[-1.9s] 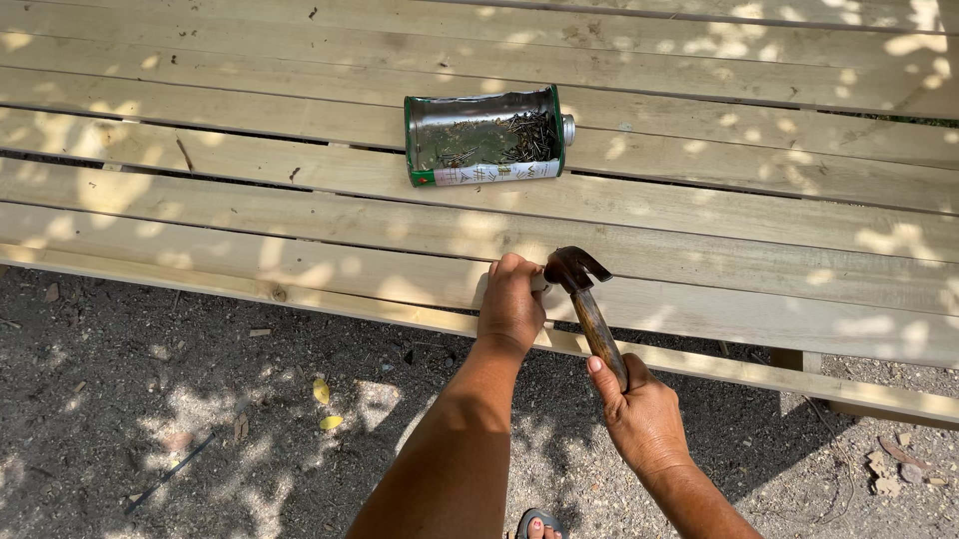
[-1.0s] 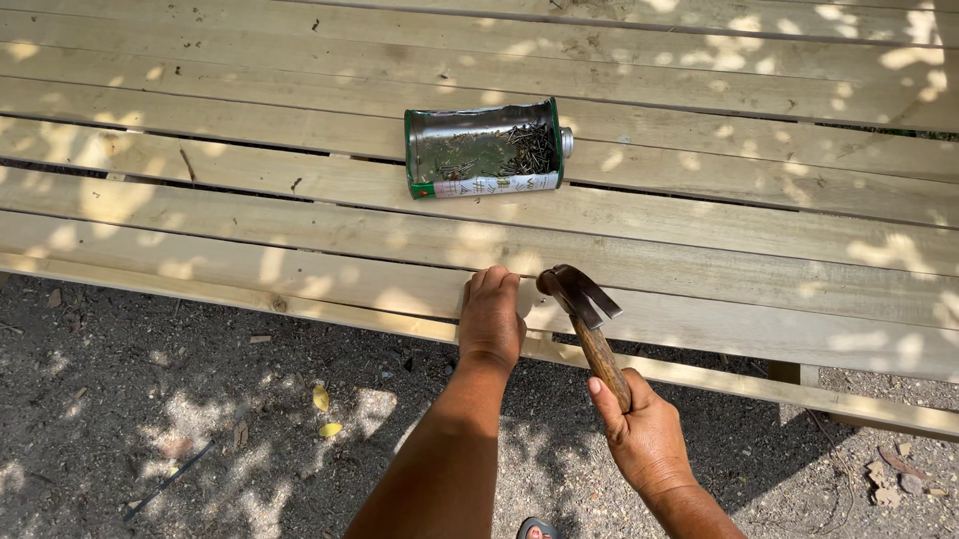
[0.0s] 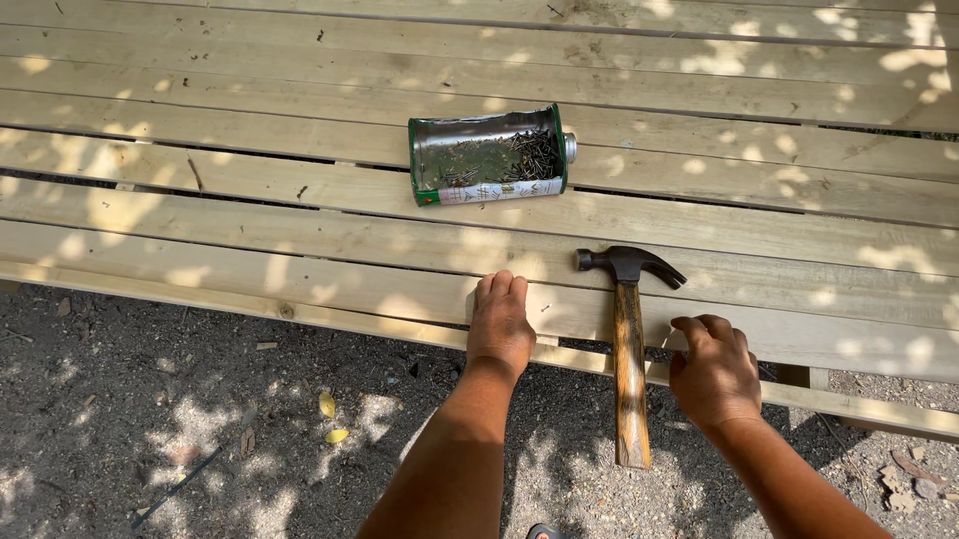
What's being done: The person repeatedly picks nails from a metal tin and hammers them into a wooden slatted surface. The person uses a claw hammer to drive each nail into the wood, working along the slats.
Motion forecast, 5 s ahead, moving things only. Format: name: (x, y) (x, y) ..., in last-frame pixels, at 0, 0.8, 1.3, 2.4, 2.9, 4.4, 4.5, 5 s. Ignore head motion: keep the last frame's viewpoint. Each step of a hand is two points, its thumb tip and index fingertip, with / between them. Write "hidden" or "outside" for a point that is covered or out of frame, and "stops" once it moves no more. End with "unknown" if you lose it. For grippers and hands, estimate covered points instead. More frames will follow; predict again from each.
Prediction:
claw hammer with wooden handle: (629, 337) (629, 337) (629, 337) (629, 337) (629, 337) (631, 340) (632, 341) (616, 319)
left hand: (511, 324)/(523, 292) (524, 293)/(531, 284) (535, 311)/(545, 287) (538, 310)/(550, 294) (535, 296)/(551, 284) (541, 329)/(550, 308) (563, 340)/(573, 319) (524, 228)/(533, 213)
right hand: (673, 352)/(674, 319) (686, 348)/(673, 281) (700, 336)/(677, 295) (722, 362)/(713, 295) (683, 321)/(716, 295) (599, 363)/(644, 365) (608, 366)/(643, 366) (582, 325)/(599, 336)

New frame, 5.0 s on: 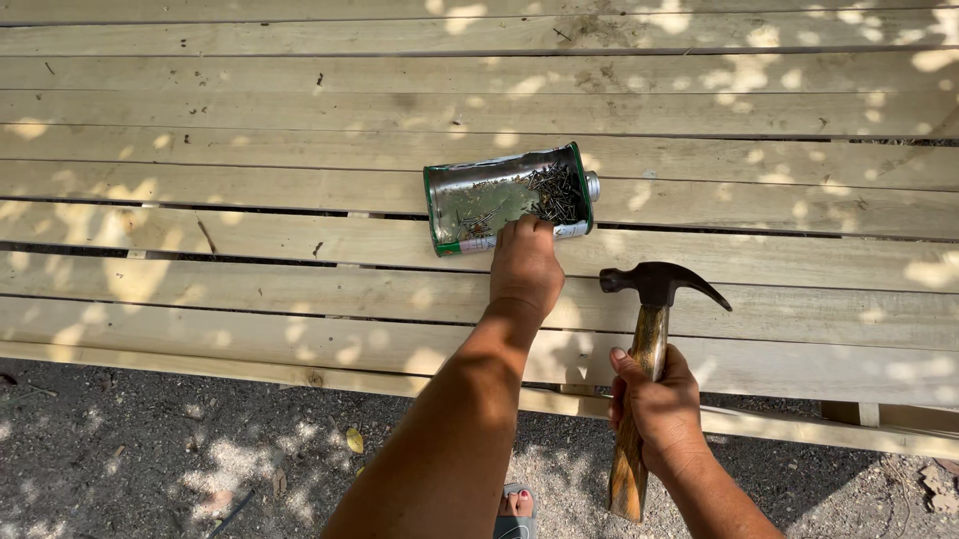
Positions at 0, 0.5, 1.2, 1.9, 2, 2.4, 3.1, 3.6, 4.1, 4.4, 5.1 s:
claw hammer with wooden handle: (647, 352) (608, 331) (576, 284) (617, 328) (620, 333) (634, 340) (650, 352) (648, 355) (644, 349) (630, 353) (631, 352)
green cut-open metal tin of nails: (506, 198) (506, 200) (492, 176) stops
small metal nail: hidden hidden hidden (505, 199) (519, 215) (577, 279) (573, 295) (577, 299) (578, 295) (578, 292) (579, 285)
left hand: (541, 253)/(549, 237) (529, 228)/(529, 200) (507, 182)/(517, 178) (512, 193)/(519, 186) (523, 195)/(528, 190) (574, 281)/(578, 276) (575, 289)/(577, 292) (573, 297)/(578, 298) (574, 301)/(578, 300) (581, 300)/(583, 295) (571, 283)/(578, 283)
right hand: (610, 354)/(628, 363) (577, 330)/(591, 343) (552, 284)/(564, 299) (586, 327)/(601, 342) (590, 328)/(604, 343) (604, 346)/(619, 358) (625, 370)/(645, 381) (623, 375)/(644, 383) (619, 366)/(642, 380) (613, 382)/(627, 371) (614, 381)/(627, 387)

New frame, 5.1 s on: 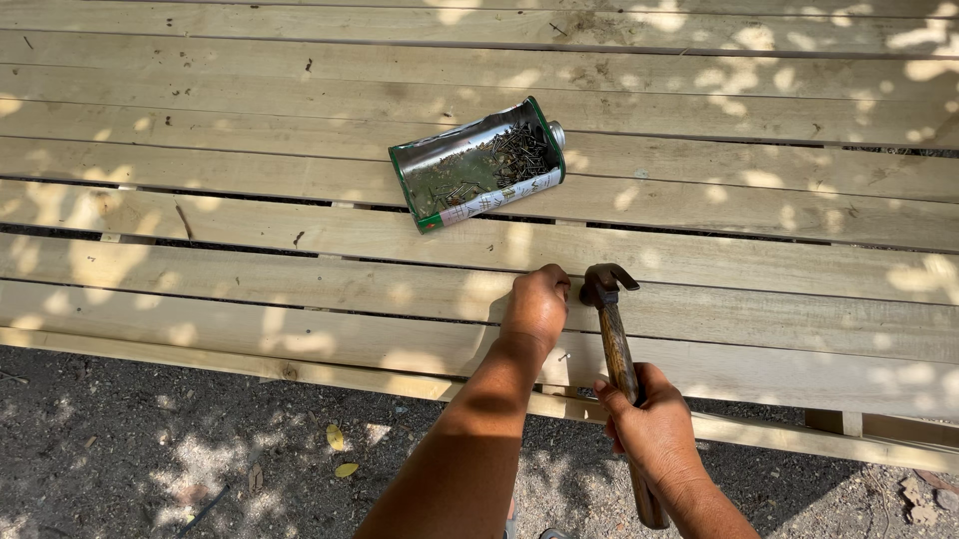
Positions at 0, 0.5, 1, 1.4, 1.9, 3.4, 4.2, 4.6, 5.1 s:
claw hammer with wooden handle: (617, 355) (628, 358) (626, 357) (634, 352) (622, 351) (616, 344) (592, 306) (596, 279) (663, 289)
green cut-open metal tin of nails: (478, 165) (478, 165) (478, 165) (478, 165) (478, 165) (478, 165) (478, 165) (489, 181) (545, 203)
left hand: (560, 283)/(567, 284) (562, 298)/(565, 298) (562, 301)/(566, 300) (573, 299)/(568, 299) (569, 296)/(562, 296) (544, 304)/(543, 294) (509, 209)/(507, 193) (534, 232)/(524, 222) (567, 247)/(562, 232)
right hand: (599, 384)/(613, 390) (607, 379)/(614, 394) (603, 384)/(611, 402) (610, 375)/(621, 397) (601, 375)/(615, 391) (602, 367)/(621, 373) (568, 325)/(581, 354) (574, 297)/(584, 328) (635, 307)/(640, 335)

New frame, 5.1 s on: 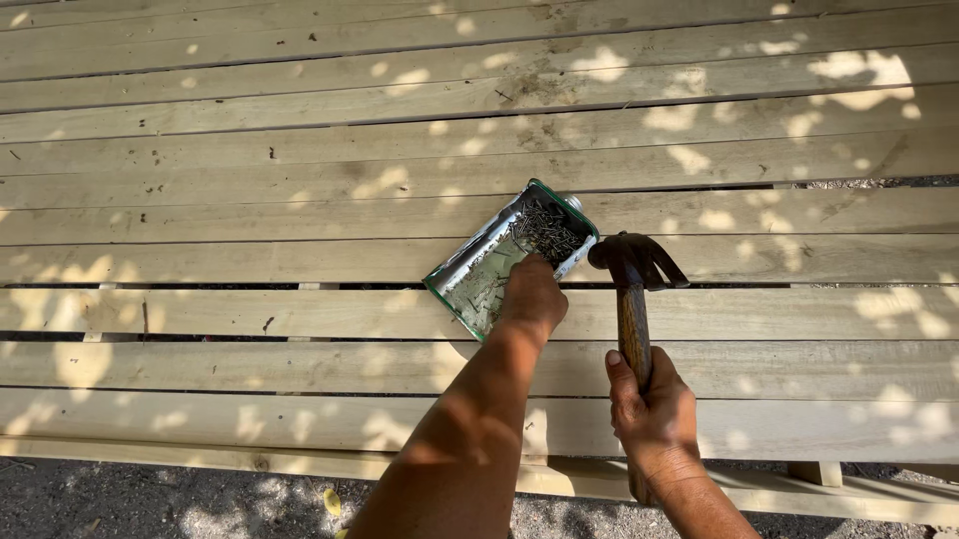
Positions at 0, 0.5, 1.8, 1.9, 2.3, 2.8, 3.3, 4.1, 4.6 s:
claw hammer with wooden handle: (635, 334) (792, 355) (821, 384) (830, 396) (834, 421) (832, 447) (837, 455) (823, 459) (835, 454)
green cut-open metal tin of nails: (511, 258) (663, 289) (709, 295) stops
small metal nail: hidden hidden (658, 288) (707, 302) (732, 374) (729, 378) (731, 382) (724, 382) hidden
left hand: (545, 289)/(540, 274) (669, 313)/(667, 299) (662, 289)/(663, 283) (705, 301)/(707, 294) (732, 373)/(734, 373) (729, 376)/(728, 374) (728, 384)/(728, 382) (730, 379)/(724, 382) (697, 381)/(703, 381)
right hand: (610, 355)/(618, 382) (770, 383)/(779, 412) (803, 416)/(806, 442) (813, 425)/(817, 447) (820, 453)/(829, 471) (826, 482)/(829, 489) (830, 491)/(833, 507) (818, 492)/(824, 503) (824, 484)/(833, 493)

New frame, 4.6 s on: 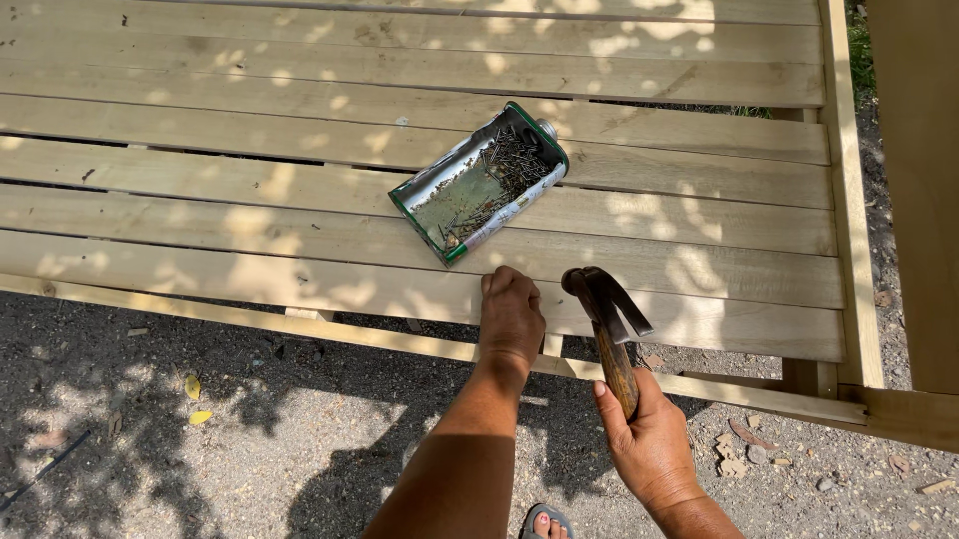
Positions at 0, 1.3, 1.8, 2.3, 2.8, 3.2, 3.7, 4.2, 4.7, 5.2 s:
claw hammer with wooden handle: (616, 362) (610, 360) (602, 354) (606, 363) (612, 351) (591, 289) (587, 256) (587, 258) (637, 276) (661, 288)
left hand: (531, 302)/(536, 301) (536, 302)/(544, 303) (533, 299)/(542, 302) (538, 302)/(547, 303) (539, 305)/(551, 298) (524, 232)/(532, 219) (525, 242)/(538, 235) (526, 244)/(542, 213) (492, 213)/(499, 207) (449, 225)/(445, 211)
right hand: (597, 384)/(612, 397) (594, 386)/(611, 397) (593, 388)/(615, 403) (596, 394)/(619, 409) (596, 374)/(609, 391) (567, 317)/(580, 339) (564, 278)/(576, 309) (563, 279)/(572, 308) (612, 304)/(621, 328) (639, 315)/(650, 340)

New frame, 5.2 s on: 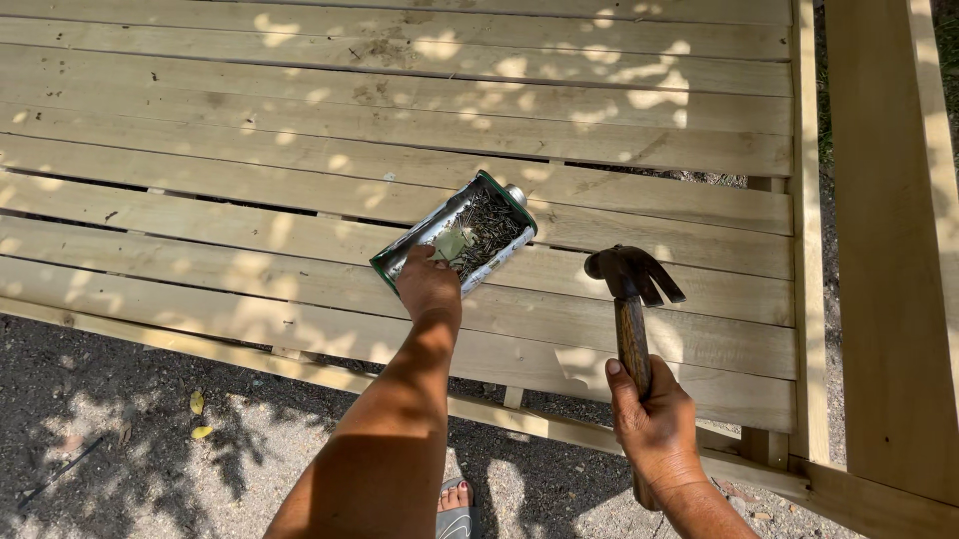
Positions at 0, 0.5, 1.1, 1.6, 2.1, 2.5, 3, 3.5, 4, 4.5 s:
claw hammer with wooden handle: (632, 340) (646, 354) (700, 387) (751, 459) (771, 479) (756, 493) (748, 500) (761, 496) (764, 488) (764, 468)
small metal nail: hidden hidden (602, 296) (711, 358) (737, 381) (748, 385) (744, 393) (751, 398) (743, 390) hidden
left hand: (440, 263)/(438, 249) (424, 242)/(422, 235) (603, 286)/(609, 286) (695, 352)/(715, 356) (740, 382)/(748, 380) (751, 386)/(752, 384) (745, 396)/(744, 395) (754, 397)/(752, 396) (747, 393)/(748, 396) (747, 397)/(744, 396)
right hand: (609, 366)/(621, 390) (624, 379)/(634, 405) (675, 411)/(677, 433) (721, 473)/(726, 495) (740, 496)/(744, 521) (721, 510)/(720, 532) (711, 518)/(713, 538) (725, 512)/(724, 529) (730, 499)/(735, 520) (737, 495)/(742, 512)

